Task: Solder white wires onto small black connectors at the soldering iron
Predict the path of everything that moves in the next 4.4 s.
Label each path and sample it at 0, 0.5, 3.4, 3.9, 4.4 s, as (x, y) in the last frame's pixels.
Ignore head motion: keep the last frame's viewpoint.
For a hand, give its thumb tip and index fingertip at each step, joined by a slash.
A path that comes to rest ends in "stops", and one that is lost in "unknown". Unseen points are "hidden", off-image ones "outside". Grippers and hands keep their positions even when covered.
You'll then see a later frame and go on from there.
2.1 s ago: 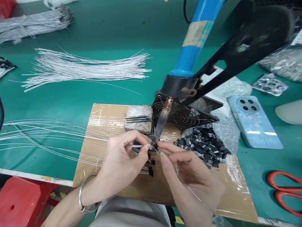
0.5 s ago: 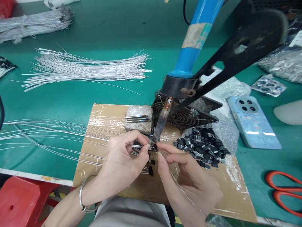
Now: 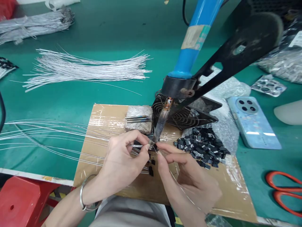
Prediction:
thin silver solder wire: (182, 189) (182, 188) (225, 168) (223, 169) hidden
few white wires: hidden hidden (86, 72) (84, 76) (62, 128)
left hand: (148, 145)/(150, 150) (148, 146)/(151, 152) (86, 73)/(91, 72) (87, 73)/(94, 78) (94, 157)/(91, 166)
right hand: (158, 158)/(162, 164) (159, 159)/(162, 164) (226, 159)/(210, 159) (222, 159)/(210, 161) (174, 174)/(166, 178)

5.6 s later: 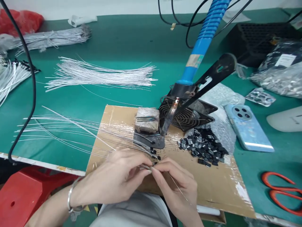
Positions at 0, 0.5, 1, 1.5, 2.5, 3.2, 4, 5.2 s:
thin silver solder wire: (178, 188) (189, 172) (182, 174) (183, 176) (184, 172) (188, 172) stops
few white wires: (93, 135) (95, 138) (96, 138) (97, 140) (97, 140) (96, 139) (97, 141) (96, 143)
left hand: (145, 172)/(151, 170) (150, 157)/(150, 164) (151, 156)/(151, 162) (152, 155)/(152, 163) (152, 158)/(150, 166) (151, 158)/(150, 166) (150, 157)/(151, 164) (152, 155)/(153, 164)
right hand: (154, 168)/(153, 177) (185, 160)/(170, 169) (159, 161)/(154, 157) (158, 161)/(155, 160) (160, 160)/(156, 161) (161, 159)/(156, 159) (163, 156)/(158, 162) (163, 155)/(158, 159)

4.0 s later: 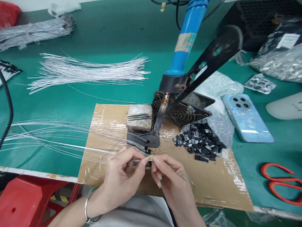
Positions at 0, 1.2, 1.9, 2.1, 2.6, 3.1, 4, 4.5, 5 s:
thin silver solder wire: (184, 175) (184, 176) (180, 177) (181, 177) (183, 178) (187, 173) (205, 171) (204, 167) (204, 168)
left hand: (144, 159)/(145, 167) (145, 158)/(147, 166) (144, 155)/(145, 163) (145, 157)/(147, 164) (146, 159)/(149, 165) (146, 162)/(149, 168) (143, 156)/(145, 157) (145, 157)/(147, 159) (144, 156)/(147, 161)
right hand: (156, 159)/(151, 165) (156, 158)/(152, 162) (152, 160)/(150, 158) (153, 161)/(151, 159) (155, 162)/(152, 161) (155, 162)/(153, 166) (180, 146)/(177, 143) (176, 141)/(178, 141) (174, 140)/(177, 143)

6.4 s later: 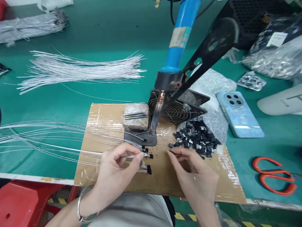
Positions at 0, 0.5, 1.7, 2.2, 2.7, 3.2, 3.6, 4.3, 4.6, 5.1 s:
thin silver solder wire: (190, 167) (184, 178) (181, 180) (182, 180) (180, 170) (181, 165) stops
few white wires: (79, 151) (81, 148) (81, 146) (82, 143) (83, 138) (84, 136) stops
small black connector: (168, 151) (150, 158) (151, 158) (150, 152) (150, 142) (151, 139) stops
left hand: (140, 155)/(141, 159) (144, 157)/(146, 163) (145, 157)/(146, 164) (145, 151)/(145, 156) (145, 142)/(146, 147) (144, 138)/(146, 142) stops
right hand: (170, 152)/(172, 152) (154, 156)/(152, 157) (161, 157)/(153, 151) (169, 159)/(169, 173) (163, 151)/(166, 162) (161, 147)/(166, 156) (161, 147)/(166, 156) (162, 147)/(165, 157) (163, 145)/(167, 158) (160, 146)/(165, 156)

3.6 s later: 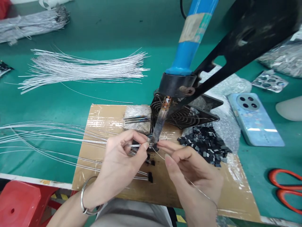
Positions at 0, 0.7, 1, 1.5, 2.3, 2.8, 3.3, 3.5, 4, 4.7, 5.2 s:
thin silver solder wire: (186, 179) (187, 180) (187, 180) (186, 180) (186, 181) (185, 181) (184, 183) (185, 185) stops
right hand: (165, 156)/(170, 167) (165, 156)/(169, 168) (166, 154)/(170, 169) (164, 155)/(168, 167) (163, 157)/(168, 168) (162, 157)/(167, 167) (161, 158)/(166, 168) (162, 159)/(166, 169) (161, 158)/(165, 168) (160, 158)/(164, 168) (160, 157)/(163, 167)

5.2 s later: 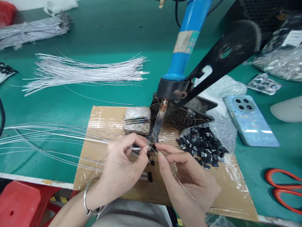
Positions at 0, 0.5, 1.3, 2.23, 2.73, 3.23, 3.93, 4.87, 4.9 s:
thin silver solder wire: (181, 184) (182, 185) (190, 183) hidden hidden hidden (177, 214) (196, 194) (198, 195)
few white wires: hidden hidden hidden hidden (95, 79) (50, 131) (94, 145) (102, 144) (101, 143)
left hand: (145, 147)/(149, 154) (145, 147)/(149, 154) (142, 151)/(145, 156) (115, 85)/(119, 88) (104, 74)/(107, 76) (82, 140)/(80, 146) (117, 168)/(119, 169) (63, 110)/(62, 124) (63, 110)/(62, 124)
right hand: (159, 156)/(162, 166) (158, 157)/(162, 165) (169, 152)/(171, 157) unknown

